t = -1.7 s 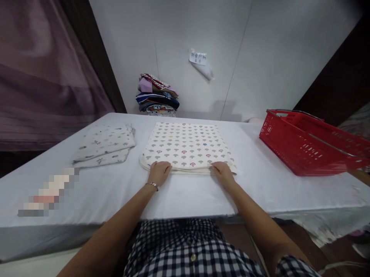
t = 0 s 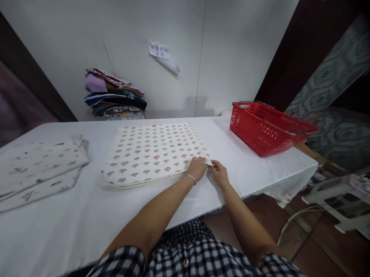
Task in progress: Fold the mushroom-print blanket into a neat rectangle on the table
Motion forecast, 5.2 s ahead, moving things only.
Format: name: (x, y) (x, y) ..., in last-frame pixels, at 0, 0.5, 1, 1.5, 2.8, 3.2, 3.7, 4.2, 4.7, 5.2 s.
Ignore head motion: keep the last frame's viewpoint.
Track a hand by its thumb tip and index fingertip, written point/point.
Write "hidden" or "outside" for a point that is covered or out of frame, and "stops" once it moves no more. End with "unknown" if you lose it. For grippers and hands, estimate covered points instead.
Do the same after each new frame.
left hand: (206, 166)/(206, 168) (207, 165)/(209, 167) (209, 166)/(209, 166) (209, 166)/(210, 166) (194, 168)/(197, 169) (190, 170)/(192, 167) (183, 172)/(187, 173) (187, 171)/(188, 173) (186, 175)/(189, 177) (185, 173)/(187, 174)
right hand: (213, 168)/(210, 162) (214, 167)/(211, 160) (212, 169)/(210, 166) (212, 168)/(210, 165) (213, 170)/(211, 168) (214, 171)/(211, 167) (202, 173)/(200, 173) (200, 170)/(196, 172) (201, 173)/(197, 174) (201, 170)/(197, 167)

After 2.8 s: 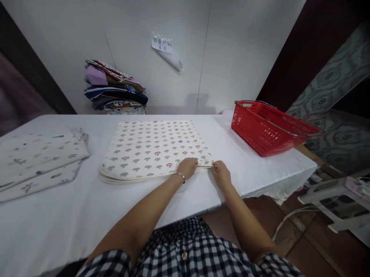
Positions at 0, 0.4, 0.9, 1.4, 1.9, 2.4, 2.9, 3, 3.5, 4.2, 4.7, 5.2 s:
left hand: (195, 166)/(198, 167) (190, 167)/(193, 165) (184, 169)/(188, 170) (187, 169)/(188, 170) (187, 172)/(190, 174) (186, 170)/(188, 171) (187, 166)/(186, 169) (186, 166)/(187, 169) (192, 170)/(193, 164) (190, 165)/(192, 165) (190, 165)/(193, 166) (192, 173)/(195, 170)
right hand: (214, 168)/(211, 166) (214, 169)/(211, 165) (203, 170)/(200, 171) (200, 168)/(197, 170) (201, 171)/(197, 172) (201, 168)/(198, 164) (201, 167)/(198, 162) (203, 166)/(200, 165) (205, 164)/(202, 165) (197, 170)/(195, 170) (200, 171)/(197, 172) (202, 171)/(198, 171)

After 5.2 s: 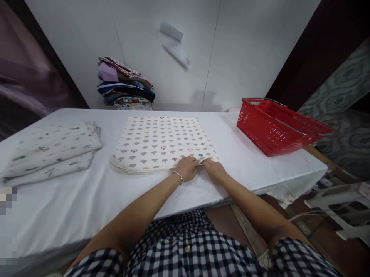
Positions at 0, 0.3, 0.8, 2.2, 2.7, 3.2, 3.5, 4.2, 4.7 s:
left hand: (196, 168)/(199, 165) (198, 163)/(197, 164) (197, 162)/(196, 164) (197, 165)/(197, 165) (197, 165)/(198, 166) (197, 165)/(198, 166) (197, 166)/(198, 166) (200, 166)/(205, 166) (209, 165)/(209, 168)
right hand: (206, 167)/(202, 166) (209, 166)/(206, 164) (217, 167)/(215, 162) (218, 164)/(214, 163) (217, 165)/(216, 160) (220, 165)/(220, 160) (220, 165)/(218, 161) stops

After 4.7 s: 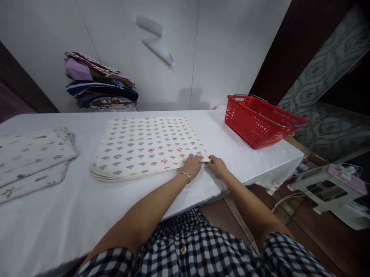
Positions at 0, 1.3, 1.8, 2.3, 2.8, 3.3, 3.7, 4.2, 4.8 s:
cream mushroom-print blanket: (148, 141) (156, 144) (155, 144) (150, 142) stops
left hand: (200, 164)/(200, 167) (167, 173)/(169, 173) (131, 182)/(133, 179) (155, 176)/(157, 174) (155, 173)/(157, 174) (155, 172)/(156, 174) (164, 172)/(165, 172) (167, 168)/(172, 168) (169, 169)/(172, 168)
right hand: (209, 163)/(207, 159) (209, 165)/(210, 159) (208, 165)/(210, 159) (201, 165)/(196, 158) (195, 164)/(193, 164) (185, 165)/(183, 166) (183, 165)/(181, 164) stops

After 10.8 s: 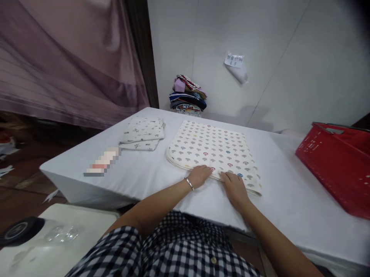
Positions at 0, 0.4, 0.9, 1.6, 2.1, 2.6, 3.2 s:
cream mushroom-print blanket: (213, 148) (214, 149) (214, 149) (209, 145) (208, 146) stops
left hand: (207, 174)/(214, 172) (201, 172)/(206, 169) (165, 162)/(173, 160) (194, 175)/(202, 168) (208, 176)/(212, 173) stops
right hand: (225, 181)/(220, 174) (216, 178)/(211, 174) (214, 179)/(207, 176) (209, 178)/(207, 176) (222, 183)/(220, 179) (256, 194)/(256, 187) (256, 192)/(256, 184)

